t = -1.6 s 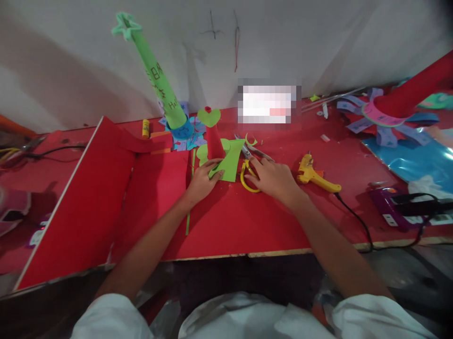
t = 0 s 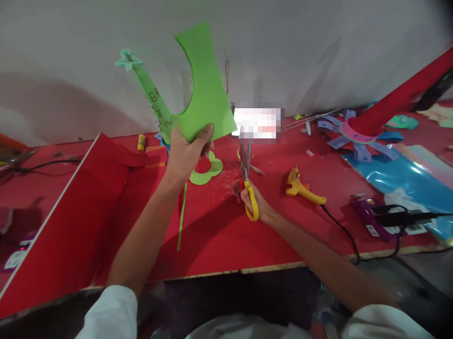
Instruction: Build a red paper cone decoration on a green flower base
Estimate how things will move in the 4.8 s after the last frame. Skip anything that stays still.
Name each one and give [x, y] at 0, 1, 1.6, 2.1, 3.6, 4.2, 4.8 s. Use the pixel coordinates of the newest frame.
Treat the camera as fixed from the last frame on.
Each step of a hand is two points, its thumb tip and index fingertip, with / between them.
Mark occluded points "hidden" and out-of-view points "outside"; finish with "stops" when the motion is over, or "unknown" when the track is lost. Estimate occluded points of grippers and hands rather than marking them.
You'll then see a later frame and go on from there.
green paper sheet with curved cutout: [207, 99] [224, 112] [225, 111] [220, 106] [223, 131] [211, 130] [211, 103]
left hand: [214, 124]/[209, 140] [230, 142]/[222, 162] [230, 144]/[221, 162] [224, 141]/[215, 157] [215, 134]/[211, 136] [164, 108]/[196, 121] [198, 123]/[186, 112]

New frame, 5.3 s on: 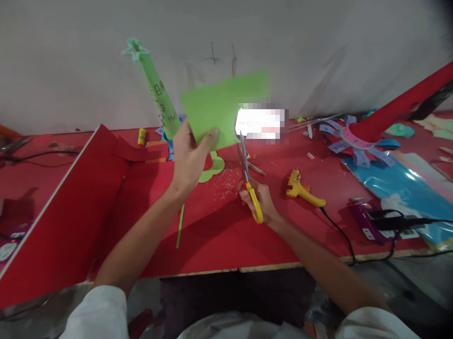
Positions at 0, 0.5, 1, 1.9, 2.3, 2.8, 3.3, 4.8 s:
yellow and red handled scissors: [248, 181] [276, 169] [263, 174] [244, 182] [243, 183] [248, 180] stops
green paper sheet with curved cutout: [219, 108] [259, 169] [251, 167] [187, 99] [198, 106] [213, 120] [211, 120] [215, 133]
left hand: [217, 127]/[209, 122] [243, 178]/[248, 179] [246, 167]/[232, 169] [218, 124]/[195, 149] [229, 129]/[220, 155] [241, 139]/[230, 164] [238, 140]/[228, 164] [240, 144]/[223, 166]
right hand: [236, 190]/[242, 194] [251, 180]/[250, 178] unknown

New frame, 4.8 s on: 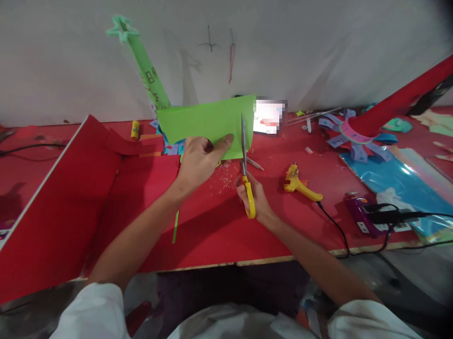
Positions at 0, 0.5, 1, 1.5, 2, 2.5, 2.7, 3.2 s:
green paper sheet with curved cutout: [211, 124] [214, 130] [215, 129] [225, 138] [203, 116] [214, 100] [211, 105] [208, 103]
left hand: [237, 136]/[219, 160] [241, 140]/[217, 168] [243, 140]/[218, 169] [252, 152]/[224, 175] [230, 126]/[214, 151] [231, 133]/[219, 151] [230, 136]/[221, 156] [229, 135]/[221, 155]
right hand: [234, 184]/[238, 185] [239, 184]/[239, 188] [232, 185]/[239, 190] [242, 180]/[242, 185] [242, 183]/[237, 187] [231, 188]/[235, 190] stops

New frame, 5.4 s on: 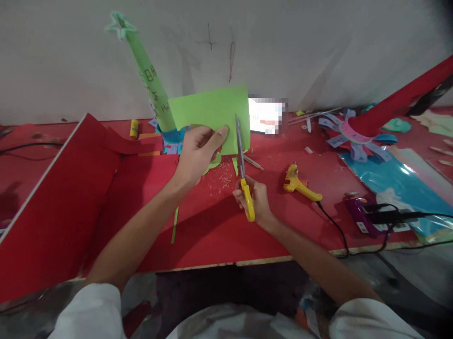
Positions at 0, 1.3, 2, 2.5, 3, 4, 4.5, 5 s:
yellow and red handled scissors: [243, 175] [243, 173] [251, 171] [238, 176] stops
green paper sheet with curved cutout: [212, 112] [213, 125] [216, 127] [185, 98] [173, 90] [199, 99] [198, 102] [194, 99]
left hand: [232, 126]/[211, 151] [236, 135]/[218, 160] [241, 137]/[219, 162] [217, 115]/[205, 135] [205, 105]/[197, 129] [206, 104]/[201, 136] [205, 106]/[203, 125] [200, 103]/[204, 126]
right hand: [229, 190]/[239, 193] [234, 186]/[236, 189] [238, 184]/[241, 188] [229, 188]/[234, 190] [227, 190]/[235, 191] stops

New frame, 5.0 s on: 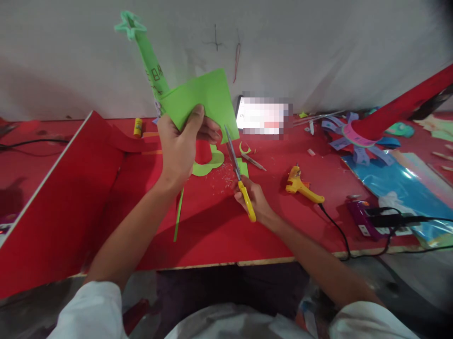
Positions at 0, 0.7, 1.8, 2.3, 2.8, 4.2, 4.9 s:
green paper sheet with curved cutout: [202, 98] [206, 101] [210, 106] [216, 111] [215, 110] [222, 115] [222, 116]
left hand: [208, 103]/[211, 125] [211, 107]/[218, 125] [216, 109]/[219, 133] [220, 117]/[219, 137] [220, 116]/[218, 135] [225, 115]/[212, 128] [224, 116]/[207, 128]

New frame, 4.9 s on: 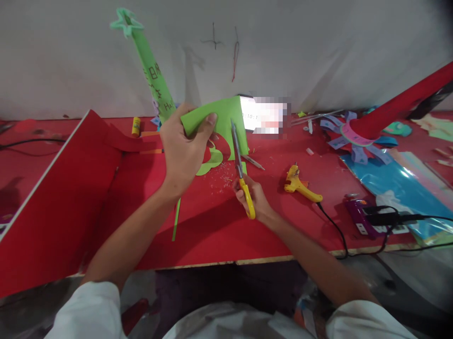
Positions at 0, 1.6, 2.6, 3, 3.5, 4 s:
yellow and red handled scissors: [241, 175] [244, 174] [250, 172] [264, 168] [260, 164] [258, 164]
green paper sheet with curved cutout: [219, 115] [225, 127] [225, 132] [226, 181] [225, 167] [220, 189]
red paper cone on green flower base: [207, 154] [207, 154] [207, 154] [207, 154] [207, 154] [203, 141]
left hand: [221, 115]/[204, 127] [227, 127]/[218, 136] [228, 130]/[220, 138] [227, 176]/[229, 162] [232, 182]/[241, 179] [207, 157]/[198, 139]
right hand: [229, 190]/[236, 189] [232, 187]/[238, 192] [240, 185]/[244, 191] [255, 176]/[253, 184] [247, 173]/[251, 180] [247, 171]/[252, 178]

